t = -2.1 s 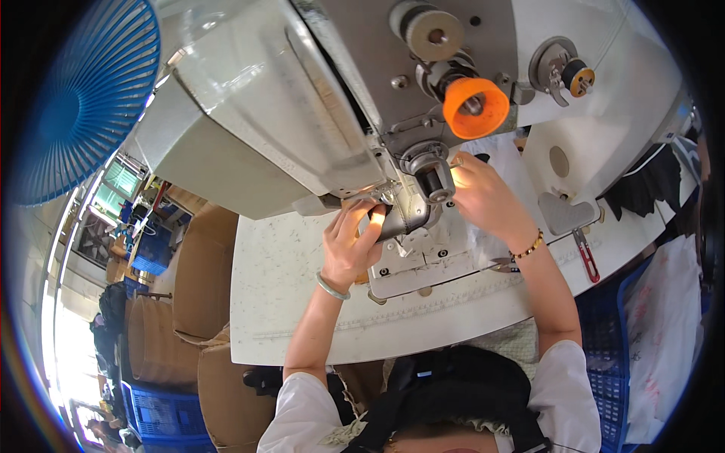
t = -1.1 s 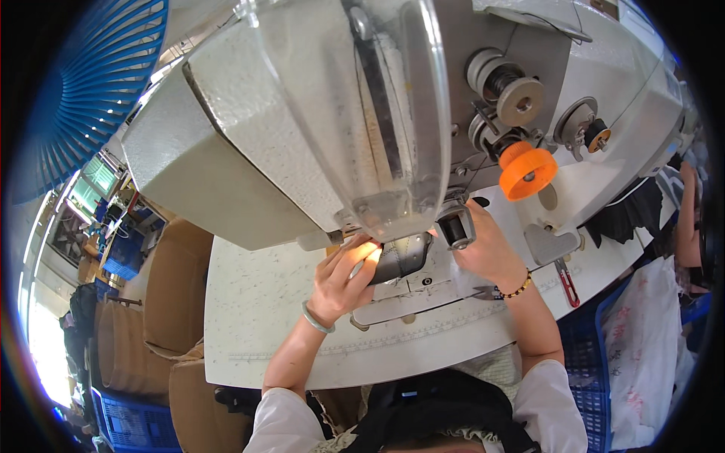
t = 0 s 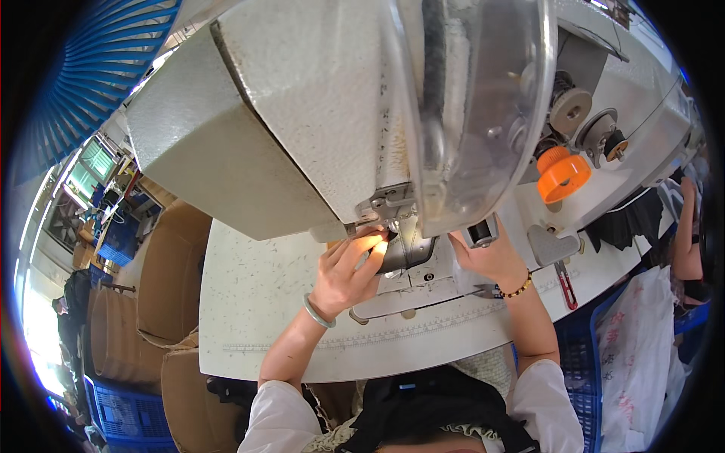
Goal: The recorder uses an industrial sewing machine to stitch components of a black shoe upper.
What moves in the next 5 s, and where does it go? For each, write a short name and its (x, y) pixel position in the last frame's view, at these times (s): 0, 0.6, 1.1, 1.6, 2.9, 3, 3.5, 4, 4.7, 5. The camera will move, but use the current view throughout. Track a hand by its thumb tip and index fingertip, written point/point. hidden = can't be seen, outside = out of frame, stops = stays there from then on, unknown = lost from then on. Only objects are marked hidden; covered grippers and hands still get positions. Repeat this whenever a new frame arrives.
black cap-like fabric piece with white label: (404, 253) (402, 247) (399, 251) (400, 255) (397, 238) (397, 238) (351, 222) (352, 361) (395, 359) (392, 360)
blue-handled thread snips: (489, 291) (489, 291) (489, 291) (489, 291) (489, 291) (489, 291) (489, 291) (499, 293) (412, 307) (411, 291)
left hand: (369, 260)/(381, 247) (369, 258)/(379, 245) (370, 257)/(378, 243) (366, 251)/(382, 241) (362, 233)/(364, 233) (360, 232)/(363, 233) (327, 216)/(325, 206) (330, 302)/(321, 305) (373, 301)/(379, 293) (373, 303)/(368, 309)
right hand: (453, 234)/(449, 228) (430, 252)/(447, 241) (429, 254)/(432, 227) (424, 259)/(432, 235) (428, 238)/(436, 227) (428, 237)/(435, 228) (434, 239)/(435, 212) (507, 299)/(504, 286) (424, 312)/(412, 285) (424, 293)/(416, 270)

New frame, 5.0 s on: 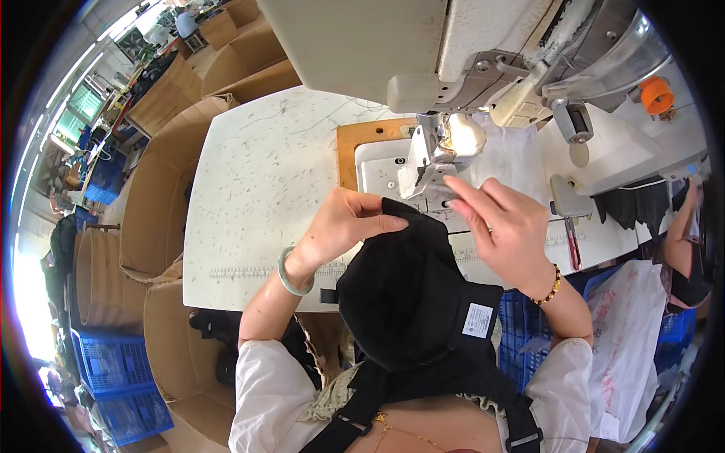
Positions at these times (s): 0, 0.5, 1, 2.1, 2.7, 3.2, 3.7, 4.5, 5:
black cap-like fabric piece with white label: (408, 289) (403, 273) (405, 278) (299, 223) hidden hidden hidden hidden hidden
black cap-like fabric piece with white label: hidden hidden hidden hidden hidden (239, 371) (226, 370) (266, 235) (341, 206)
blue-handled thread snips: (453, 205) (415, 216) (401, 247) (543, 243) (521, 232) stops
left hand: (393, 221)/(385, 228) (362, 232)/(365, 209) (358, 260)/(361, 234) (234, 227)/(242, 220) (239, 389)/(243, 396) (252, 368)/(258, 370) (228, 373)/(225, 373) (282, 352)/(283, 277) (337, 272)/(356, 260)
right hand: (458, 213)/(455, 185) (400, 235)/(409, 206) (398, 263)/(408, 230) (556, 231)/(569, 214) (424, 242)/(421, 216) (313, 299)/(285, 281) (316, 299)/(286, 283) (331, 286)/(321, 271) (413, 267)/(400, 245)

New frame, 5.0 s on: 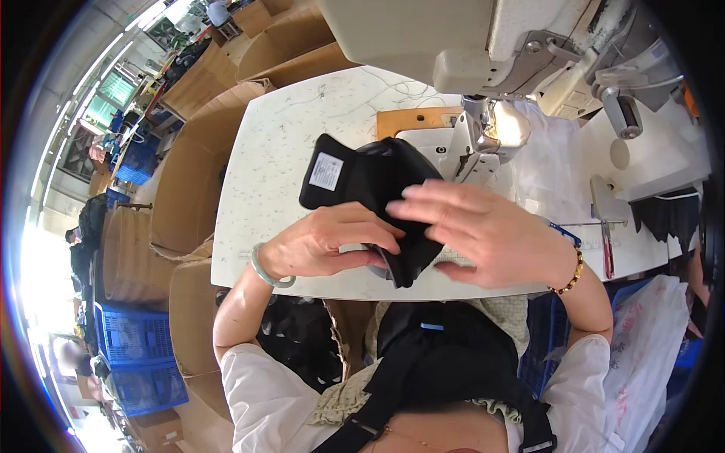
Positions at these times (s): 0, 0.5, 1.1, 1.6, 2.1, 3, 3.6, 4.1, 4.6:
black cap-like fabric piece with white label: (379, 193) (389, 191) (387, 186) (386, 189) (385, 194) (306, 123) (382, 112) (429, 131) (444, 121)
left hand: (371, 260)/(392, 249) (353, 231)/(358, 218) (362, 249)/(370, 222) (383, 251)/(389, 236) (380, 252)/(380, 242) (366, 188)/(324, 130) (377, 108)/(380, 92) (420, 109)/(418, 105) (410, 107)/(419, 99)
right hand: (450, 260)/(439, 236) (428, 257)/(434, 235) (407, 253)/(405, 225) (402, 262)/(410, 236) (407, 272)/(422, 251) (337, 113)/(338, 118) (525, 129)/(525, 114) (509, 114)/(509, 105) (522, 129)/(507, 116)

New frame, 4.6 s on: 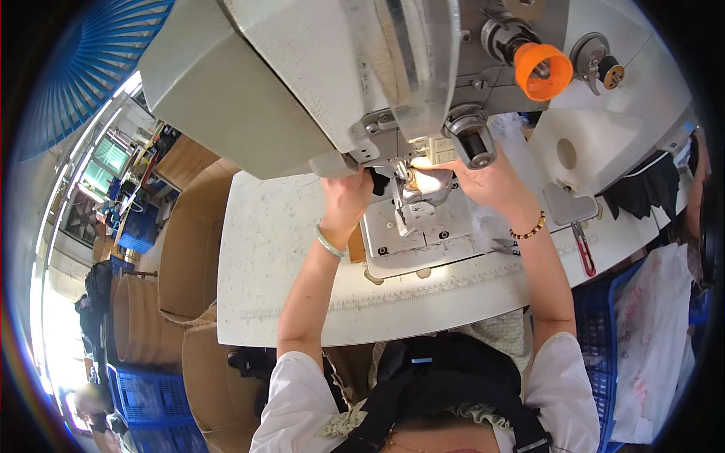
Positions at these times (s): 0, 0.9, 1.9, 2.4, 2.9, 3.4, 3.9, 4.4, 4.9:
black cap-like fabric piece with white label: (383, 179) (402, 195) (410, 207) (410, 212) (411, 207) (409, 212) (400, 221) (395, 219) (387, 210)
left hand: (356, 171)/(362, 162) (369, 199)/(382, 181) (376, 220)/(387, 198) (379, 218)/(388, 198) (378, 216)/(389, 197) (376, 214)/(388, 199) (371, 211)/(385, 200) (367, 208)/(381, 196) (362, 204)/(380, 192)
right hand: (452, 167)/(430, 162) (448, 202)/(443, 198) (444, 210)/(455, 210) (446, 206)/(449, 206) (444, 206)/(451, 207) (446, 208)/(443, 202) (459, 192)/(444, 194) (460, 189)/(444, 187) (460, 185)/(450, 182)

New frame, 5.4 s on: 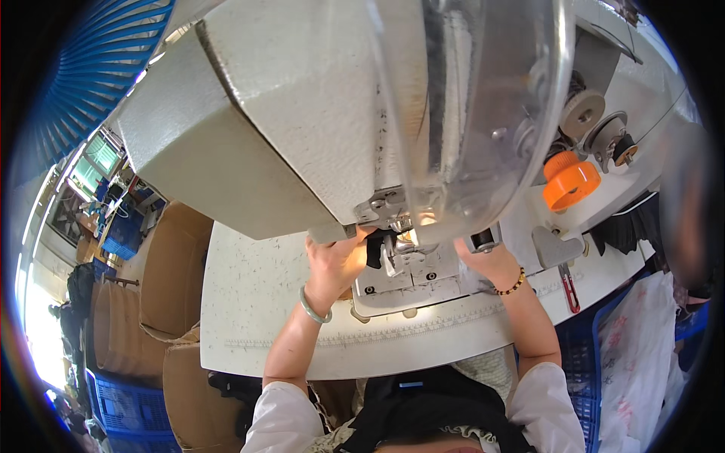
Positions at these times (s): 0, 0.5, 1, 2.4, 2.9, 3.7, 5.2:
black cap-like fabric piece with white label: (377, 243) (378, 244) (377, 244) (395, 238) (406, 249) (405, 265) (409, 250)
left hand: (354, 238)/(368, 228) (356, 236)/(365, 227) (358, 233)/(365, 226) (362, 234)/(373, 225) (373, 254)/(384, 245) (372, 256)/(380, 253) (381, 253)/(391, 249)
right hand: (451, 223)/(448, 222) (449, 219)/(446, 218) (447, 221)/(441, 223) (449, 208)/(427, 201) (451, 231)/(435, 221) (455, 236)/(438, 226) (452, 226)/(437, 219)

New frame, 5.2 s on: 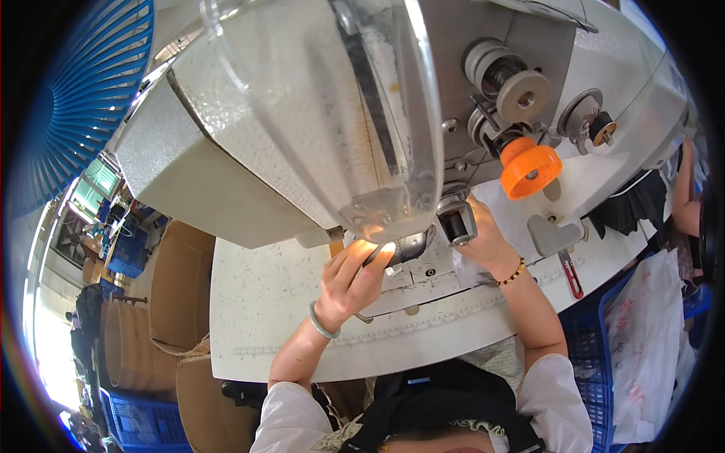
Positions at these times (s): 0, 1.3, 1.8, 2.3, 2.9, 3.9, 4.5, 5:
black cap-like fabric piece with white label: (402, 248) (395, 246) (394, 242) (390, 231) (391, 236) (287, 335) (386, 360) (380, 363)
blue-handled thread snips: hidden hidden hidden (527, 280) (527, 280) (527, 280) (430, 294) (384, 283)
left hand: (376, 254)/(385, 249) (375, 246)/(381, 243) (372, 246)/(374, 243) (365, 234)/(368, 234) (361, 233)/(363, 233) (234, 279)/(233, 269) (359, 290)/(367, 287) (362, 292)/(359, 304)
right hand: (444, 222)/(427, 216) (420, 253)/(424, 233) (419, 248)/(425, 234) (422, 235)/(427, 227) (421, 235)/(425, 227) (510, 291)/(509, 277) (439, 303)/(433, 271) (409, 300)/(402, 278)

